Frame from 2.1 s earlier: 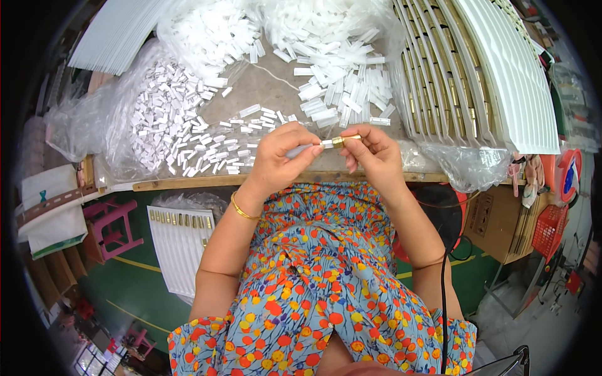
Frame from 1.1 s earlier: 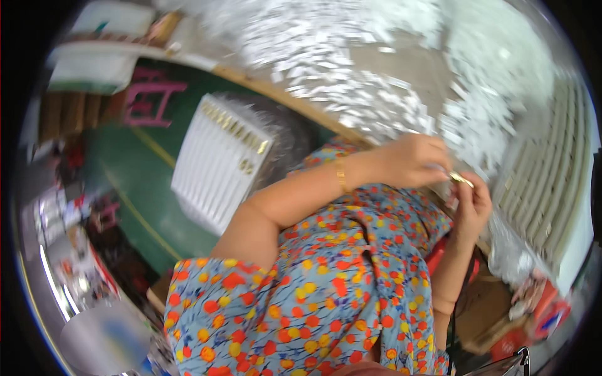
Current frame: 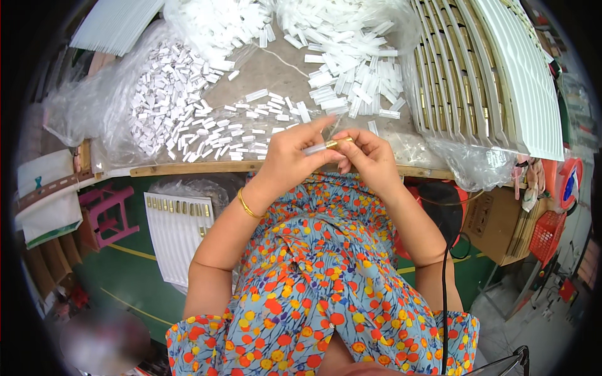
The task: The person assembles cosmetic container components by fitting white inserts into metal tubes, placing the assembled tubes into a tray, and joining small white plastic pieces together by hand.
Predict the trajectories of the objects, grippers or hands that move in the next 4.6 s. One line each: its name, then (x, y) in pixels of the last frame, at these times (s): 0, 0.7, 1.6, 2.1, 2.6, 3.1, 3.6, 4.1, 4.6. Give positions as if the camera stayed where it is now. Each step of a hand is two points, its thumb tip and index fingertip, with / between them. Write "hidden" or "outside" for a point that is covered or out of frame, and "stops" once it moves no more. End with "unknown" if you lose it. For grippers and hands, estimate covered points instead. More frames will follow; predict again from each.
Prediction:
gold metal tube: (338, 143) (345, 137) (190, 238) (194, 232) stops
translucent white insert assembly: (315, 149) (319, 137) (200, 241) hidden hidden hidden hidden hidden hidden
small white plastic piece: hidden hidden hidden hidden hidden hidden (281, 113) (301, 115) (302, 102)
clear plastic sleeve: hidden hidden hidden hidden hidden hidden (290, 85) (307, 78) (308, 75)
left hand: (333, 156)/(332, 123) (309, 140)/(311, 130) (201, 242)/(207, 250) (190, 246)/(194, 251) (199, 135)/(193, 127) (228, 76)/(225, 69) (280, 106)/(286, 103) (291, 102)/(305, 104) (300, 101)/(299, 96)
right hand: (342, 142)/(335, 139) (347, 141)/(341, 132) (349, 112)/(347, 103) (312, 87)/(310, 82) (271, 63)/(272, 65) (259, 111)/(262, 107) (291, 79)/(290, 84) (310, 75)/(305, 78) (312, 85)/(309, 78)

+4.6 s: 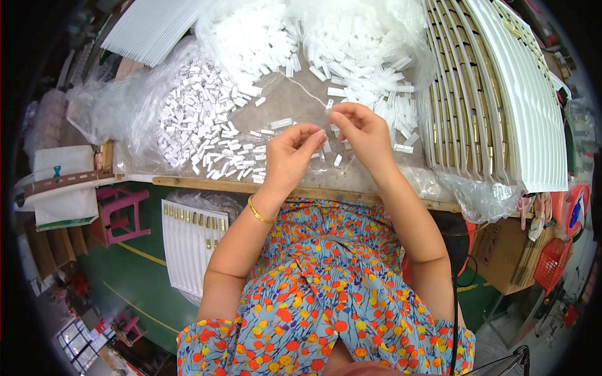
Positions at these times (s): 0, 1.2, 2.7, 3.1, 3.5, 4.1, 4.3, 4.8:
small white plastic piece: (322, 134) (318, 116) (338, 122) (338, 121) (341, 121) (342, 119) (340, 120) (335, 124)
clear plastic sleeve: (329, 109) (337, 109) (343, 124) (345, 127) (347, 127) (345, 127) (343, 127) (338, 129)
left hand: (320, 134)/(319, 128) (325, 122)/(326, 117) (335, 125)/(343, 121) (337, 124)/(342, 118) (341, 124)/(344, 118) (340, 123)/(344, 118) (344, 119)/(348, 119) (332, 111)/(337, 110)
right hand: (332, 119)/(329, 112) (354, 123)/(344, 115) (352, 123)/(353, 113) (353, 125)/(351, 112) (358, 125)/(358, 115) (352, 127)/(351, 115) (354, 126)/(354, 114) (350, 140)/(348, 137)

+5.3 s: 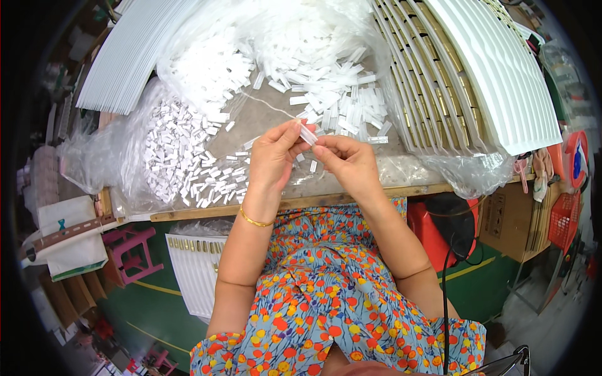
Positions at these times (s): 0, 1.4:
clear plastic sleeve: (309, 136) (303, 147)
left hand: (294, 125)/(304, 121) (300, 146)/(305, 136)
right hand: (317, 149)/(315, 145) (379, 145)/(375, 134)

